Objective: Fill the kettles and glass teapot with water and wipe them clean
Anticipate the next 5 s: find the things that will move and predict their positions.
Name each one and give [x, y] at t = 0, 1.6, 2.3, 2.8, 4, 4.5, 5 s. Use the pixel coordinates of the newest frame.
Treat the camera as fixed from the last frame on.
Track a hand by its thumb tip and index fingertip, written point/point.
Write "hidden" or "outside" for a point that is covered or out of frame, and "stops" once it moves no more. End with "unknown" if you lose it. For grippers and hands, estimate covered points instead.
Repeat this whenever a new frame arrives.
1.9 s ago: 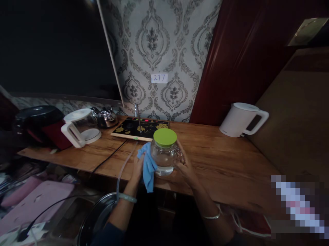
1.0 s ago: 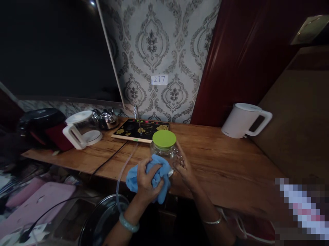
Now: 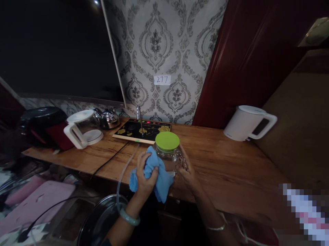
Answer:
glass jug with green lid: [168, 154] [165, 155] [167, 155] [164, 153] [158, 153] stops
blue cloth: [154, 174] [147, 192] [201, 199] [188, 170] [166, 166] [187, 162] [177, 158]
left hand: [155, 166]/[152, 156] [141, 169]/[138, 154] [185, 190]/[180, 167] [180, 169]/[178, 162] [154, 161]/[155, 166] [153, 161]/[151, 170] [151, 160]/[151, 169]
right hand: [175, 164]/[179, 144] [172, 170]/[185, 148] [197, 196]/[195, 175] [186, 174]/[176, 150] [165, 175]/[164, 157] [186, 159]/[189, 145] [173, 152]/[170, 151]

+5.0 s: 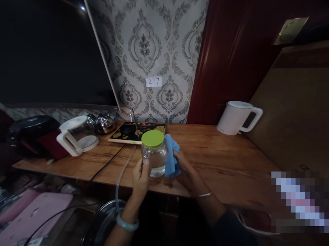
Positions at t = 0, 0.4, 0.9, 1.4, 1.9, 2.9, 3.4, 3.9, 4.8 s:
blue cloth: [171, 156] [172, 169] [165, 159] [179, 171] [164, 190] [87, 157] [80, 156] [88, 157] [88, 157]
left hand: [147, 161]/[147, 170] [147, 161]/[148, 170] [148, 161]/[150, 169] [147, 162]/[150, 163] [177, 209]/[157, 172] [89, 150]/[84, 134] [108, 149]/[107, 143] [143, 169]/[144, 169] [158, 179]/[161, 173]
right hand: [169, 151]/[165, 151] [172, 166]/[171, 163] [167, 169]/[169, 148] [183, 179]/[181, 160] [162, 209]/[172, 174] [178, 170]/[177, 170] [176, 170]/[175, 170] [184, 164]/[180, 160] [158, 173]/[156, 169]

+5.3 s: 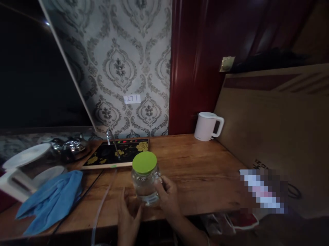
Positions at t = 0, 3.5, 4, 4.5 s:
glass jug with green lid: [146, 178] [189, 126] [190, 130] [190, 130]
right hand: [154, 179]/[160, 190] [198, 120]/[196, 124] [196, 131]/[197, 129] [176, 160]/[176, 161]

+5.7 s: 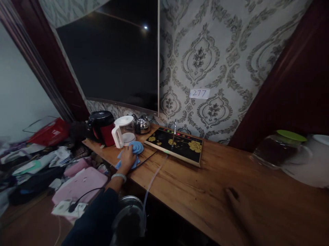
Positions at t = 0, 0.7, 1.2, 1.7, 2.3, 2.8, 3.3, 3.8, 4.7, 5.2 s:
blue cloth: [131, 153] [126, 154] [125, 157] stops
glass kettle with white handle: [125, 133] [125, 133] [124, 131] hidden hidden [137, 160] [180, 177] [184, 175] [183, 173] [180, 172]
white kettle lid with steel underside: [124, 120] [124, 120] [123, 120] hidden hidden [136, 141] [183, 155] [187, 155] [183, 152] [242, 159]
left hand: [133, 154]/[132, 147] [128, 154]/[127, 146] [119, 131]/[117, 135] unknown
right hand: [226, 187]/[224, 188] [226, 188]/[224, 189] [224, 187]/[222, 188] [225, 186]/[222, 189] [224, 186]/[223, 187] [225, 186]/[223, 187] [227, 187]/[224, 187] [221, 169]/[214, 167] [185, 150]/[186, 148] [254, 158]/[234, 143]

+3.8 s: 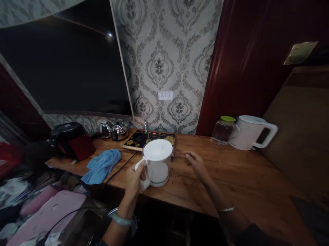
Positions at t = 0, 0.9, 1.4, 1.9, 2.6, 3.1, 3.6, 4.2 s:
white kettle lid with steel underside: [158, 150] [157, 148] [193, 142] [175, 168] [103, 147] [104, 149] stops
left hand: [145, 161]/[143, 175] [146, 161]/[144, 173] [142, 161]/[140, 162] [154, 170]/[160, 162] [100, 148]/[100, 149] unknown
right hand: [186, 155]/[183, 155] [157, 146]/[159, 145] [195, 139]/[187, 132] [166, 168]/[162, 155] [159, 187]/[157, 185] [142, 182]/[143, 172] [145, 186]/[151, 172] [168, 167]/[169, 170]

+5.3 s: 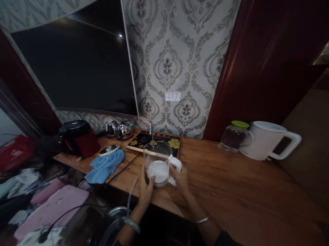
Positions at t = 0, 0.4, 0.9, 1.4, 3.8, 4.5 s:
left hand: [152, 175]/[144, 165] [155, 176]/[143, 165] [156, 176]/[143, 165] [154, 176]/[143, 165] [153, 134]/[152, 131] [153, 133]/[152, 130]
right hand: [169, 164]/[170, 166] [169, 170]/[169, 171] [169, 172]/[170, 173] stops

